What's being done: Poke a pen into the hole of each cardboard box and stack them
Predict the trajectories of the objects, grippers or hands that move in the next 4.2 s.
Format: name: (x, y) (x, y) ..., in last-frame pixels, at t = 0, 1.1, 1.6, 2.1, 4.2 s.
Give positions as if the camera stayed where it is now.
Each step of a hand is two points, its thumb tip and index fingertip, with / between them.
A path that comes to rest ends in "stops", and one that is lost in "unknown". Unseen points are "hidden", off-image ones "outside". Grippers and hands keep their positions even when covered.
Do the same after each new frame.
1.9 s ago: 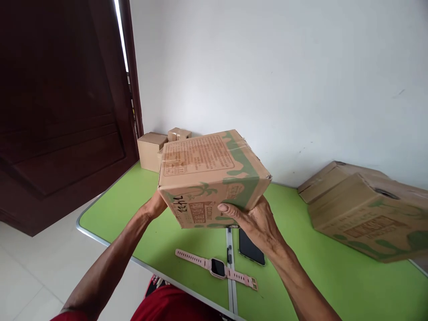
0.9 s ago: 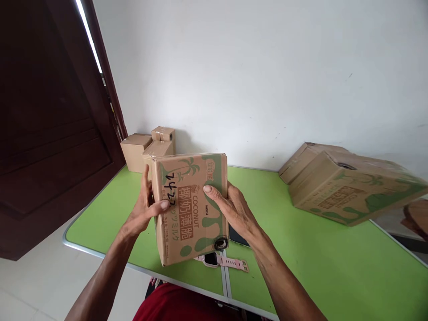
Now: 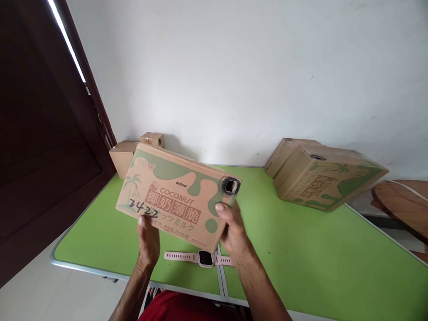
green-printed coconut cardboard box marked 2422: (178, 196) (190, 221) (196, 208) (199, 205) (184, 195)
left hand: (133, 214)/(145, 202) (182, 195)/(175, 157) unknown
right hand: (216, 204)/(214, 173) (196, 206)/(181, 161) (190, 174)/(199, 174) (195, 175)/(203, 170) (241, 169)/(245, 164)

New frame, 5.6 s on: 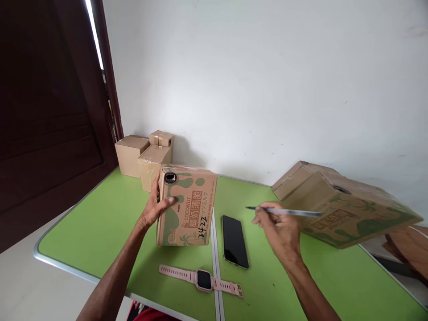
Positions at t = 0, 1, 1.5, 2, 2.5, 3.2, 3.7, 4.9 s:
green-printed coconut cardboard box marked 2422: (187, 206) (199, 207) (198, 208) (198, 208) (182, 205) (180, 203) (184, 204) hidden
slim gray pen: (284, 211) (229, 200) (233, 199) (239, 197) (268, 217) (207, 237) (210, 248) (210, 248)
black smartphone: (235, 241) (235, 241) (235, 241) (235, 241) (235, 241) (235, 241) (237, 237) (269, 249)
left hand: (173, 195)/(162, 170) (189, 204)/(174, 169) (189, 204)/(172, 170) (189, 204)/(173, 172) (166, 194)/(155, 171) (166, 192)/(156, 169) (173, 195)/(158, 169) unknown
right hand: (256, 207)/(250, 208) (201, 191)/(198, 190) (204, 191)/(201, 193) (210, 187)/(207, 188) (241, 202)/(235, 196) (207, 226)/(199, 225) (227, 227)/(237, 223) (262, 246)/(254, 233)

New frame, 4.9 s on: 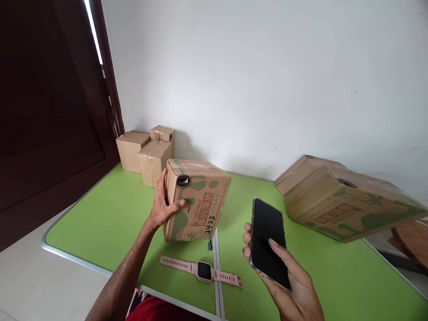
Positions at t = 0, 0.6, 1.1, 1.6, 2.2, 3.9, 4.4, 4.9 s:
green-printed coconut cardboard box marked 2422: hidden hidden (198, 190) (189, 200) (198, 202) (204, 222) (204, 236) (234, 236)
black smartphone: (269, 242) (195, 200) (192, 203) (220, 216) (247, 246) (229, 263) stops
right hand: (262, 239)/(254, 227) (217, 187)/(178, 197) (213, 191)/(176, 203) (247, 205)/(203, 207) (250, 234)/(242, 239) (230, 206)/(214, 203) (251, 212)/(218, 208) (288, 235)/(260, 229)

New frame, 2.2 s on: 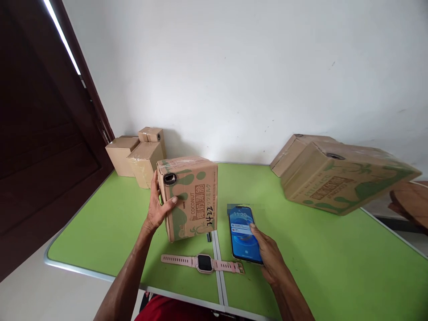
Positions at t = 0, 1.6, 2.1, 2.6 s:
green-printed coconut cardboard box marked 2422: (189, 198) (195, 217) (193, 230) (223, 226)
black smartphone: (245, 234) (233, 253) stops
left hand: (176, 196)/(159, 169) (157, 186)/(162, 170) (178, 208)/(165, 168) (196, 183)/(198, 169)
right hand: (244, 221)/(239, 228) (218, 198)/(205, 197) (237, 201)/(209, 201) (271, 217)/(248, 215)

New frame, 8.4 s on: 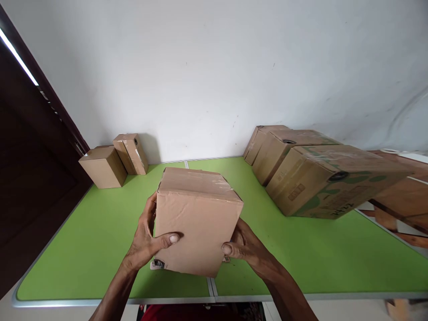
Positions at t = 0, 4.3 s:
plain taped cardboard box: (196, 221) (125, 220)
right hand: (221, 245)/(208, 203) (154, 208)/(153, 207)

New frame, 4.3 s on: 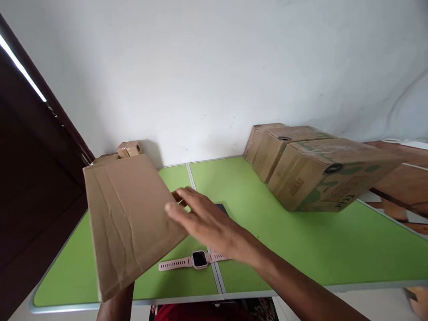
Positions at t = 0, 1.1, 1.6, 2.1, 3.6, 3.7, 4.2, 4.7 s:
plain taped cardboard box: (134, 218) hidden hidden (170, 194) (182, 202) (178, 204) (169, 214) (168, 219)

